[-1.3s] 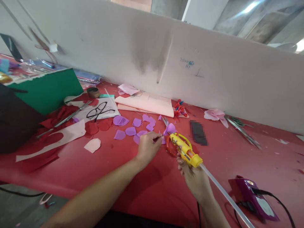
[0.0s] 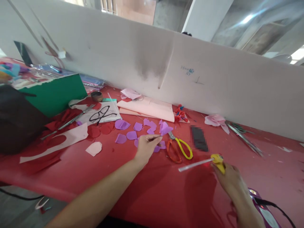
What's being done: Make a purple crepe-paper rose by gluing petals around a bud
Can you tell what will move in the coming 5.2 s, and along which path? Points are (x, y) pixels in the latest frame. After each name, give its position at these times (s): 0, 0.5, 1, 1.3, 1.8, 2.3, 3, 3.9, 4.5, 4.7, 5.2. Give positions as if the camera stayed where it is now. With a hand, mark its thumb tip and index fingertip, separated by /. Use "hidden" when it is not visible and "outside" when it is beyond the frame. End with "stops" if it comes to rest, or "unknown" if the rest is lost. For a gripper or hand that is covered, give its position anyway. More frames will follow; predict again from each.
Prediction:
purple crepe-paper rose on a stick: (165, 129) (167, 128) (167, 128) (172, 131) (170, 133) (168, 133) (167, 133) (166, 134) (165, 134) (165, 134) (167, 133)
left hand: (163, 138)/(163, 139) (165, 139)/(164, 138) (164, 139)/(163, 140) (165, 143)/(165, 143) (166, 138)/(165, 141) (165, 139)/(165, 140) (165, 140)/(162, 138) (163, 137)/(161, 139) (159, 135)/(160, 139) (160, 136)/(161, 138) (162, 134)/(160, 137)
right hand: (215, 163)/(218, 165) (164, 139)/(162, 136) (165, 138)/(163, 138) (167, 139)/(167, 139) (169, 144)/(171, 145) (167, 144)/(169, 143) (166, 143)/(169, 144) (165, 143)/(167, 144) (164, 143)/(166, 145) (163, 143)/(166, 145) (166, 142)/(169, 145)

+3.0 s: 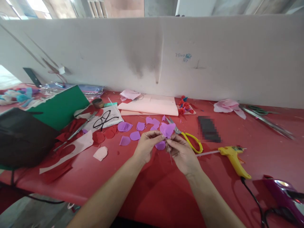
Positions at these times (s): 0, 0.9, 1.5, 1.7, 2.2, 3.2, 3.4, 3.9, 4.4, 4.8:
purple crepe-paper rose on a stick: (167, 130) (166, 130) (165, 130) (166, 130) (168, 129) (172, 138) (173, 136) (174, 127) (171, 133) (155, 124)
left hand: (166, 136)/(163, 136) (163, 134)/(162, 136) (160, 133)/(161, 137) (160, 134)/(163, 136) (162, 132)/(161, 135) (167, 141)/(169, 139) (159, 134)/(160, 133) (165, 136)/(163, 138) (168, 141)/(167, 140) (161, 132)/(159, 132)
right hand: (167, 140)/(171, 141) (166, 140)/(169, 141) (165, 140)/(168, 142) (165, 140)/(168, 143) (168, 139)/(171, 141) (175, 141)/(171, 140) (173, 140)/(170, 140) (169, 136)/(170, 137) (168, 140)/(167, 139) (173, 138)/(171, 137)

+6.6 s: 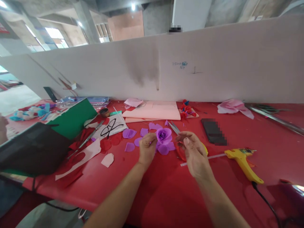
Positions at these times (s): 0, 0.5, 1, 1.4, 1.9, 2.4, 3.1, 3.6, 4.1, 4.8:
purple crepe-paper rose on a stick: (163, 136) (165, 137) (167, 138) (165, 136) (166, 137) (168, 139) (167, 143) (166, 139) (168, 137) (169, 137)
right hand: (184, 139)/(181, 135) (172, 143)/(172, 146) (170, 145)/(169, 146) (170, 145)/(172, 147) (174, 145)/(176, 146) (175, 141)/(175, 142) (173, 149)/(174, 148) (175, 142)/(176, 144) (181, 142)/(179, 142) (178, 143)/(175, 146)

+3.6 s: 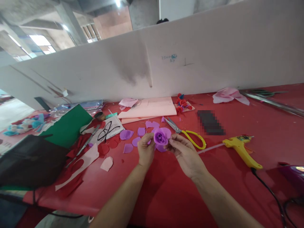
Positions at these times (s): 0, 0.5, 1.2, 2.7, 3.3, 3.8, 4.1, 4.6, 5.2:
right hand: (170, 139)/(171, 141) (175, 137)/(174, 138) (173, 139)/(171, 142) (167, 143)/(167, 151) (171, 141)/(173, 141) (172, 138)/(173, 142) (170, 141)/(171, 141) (169, 142)/(170, 145) (167, 144)/(170, 148)

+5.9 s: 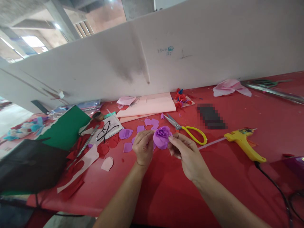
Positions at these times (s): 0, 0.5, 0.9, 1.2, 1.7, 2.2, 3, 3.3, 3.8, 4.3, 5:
purple crepe-paper rose on a stick: (162, 136) (165, 136) (165, 137) (164, 136) (163, 135) (164, 137) (167, 139) (167, 140) (168, 141) (166, 142) (165, 138)
left hand: (152, 135)/(156, 134) (155, 135)/(159, 136) (157, 136)/(161, 138) (156, 136)/(160, 137) (152, 135)/(156, 135) (154, 135)/(159, 137) (156, 135)/(161, 138) (157, 136)/(161, 138) (158, 137)/(163, 140) (157, 136)/(162, 138) (157, 136)/(160, 138)
right hand: (169, 137)/(172, 145) (176, 134)/(174, 143) (173, 134)/(173, 134) (174, 134)/(173, 136) (169, 139)/(172, 137) (173, 134)/(171, 136) (174, 133)/(173, 136) (174, 137)/(171, 133) (175, 136)/(172, 139) (174, 139)/(170, 137) (173, 135)/(172, 130)

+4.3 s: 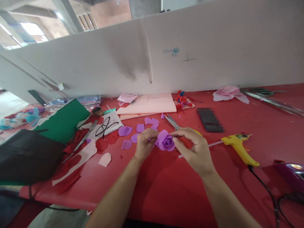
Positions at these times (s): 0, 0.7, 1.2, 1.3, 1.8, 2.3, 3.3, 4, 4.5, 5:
purple crepe-paper rose on a stick: (166, 141) (166, 138) (162, 136) (159, 135) (154, 128) (151, 120) (149, 121) (154, 125) (154, 120) (150, 121)
left hand: (157, 135)/(162, 137) (158, 135)/(160, 137) (155, 133)/(157, 134) (153, 132)/(155, 133) (154, 133)/(155, 132) (158, 132)/(158, 132) (156, 131)/(155, 129) (148, 129)/(149, 129) (155, 130)/(155, 129) (156, 130)/(154, 131)
right hand: (175, 138)/(171, 136) (174, 134)/(173, 129) (181, 132)/(176, 131) (179, 133)/(174, 132) (168, 137)/(164, 140) (173, 136)/(172, 137) (164, 139)/(163, 145) (160, 142)/(160, 143) (163, 139)/(163, 148) (160, 145)/(157, 147)

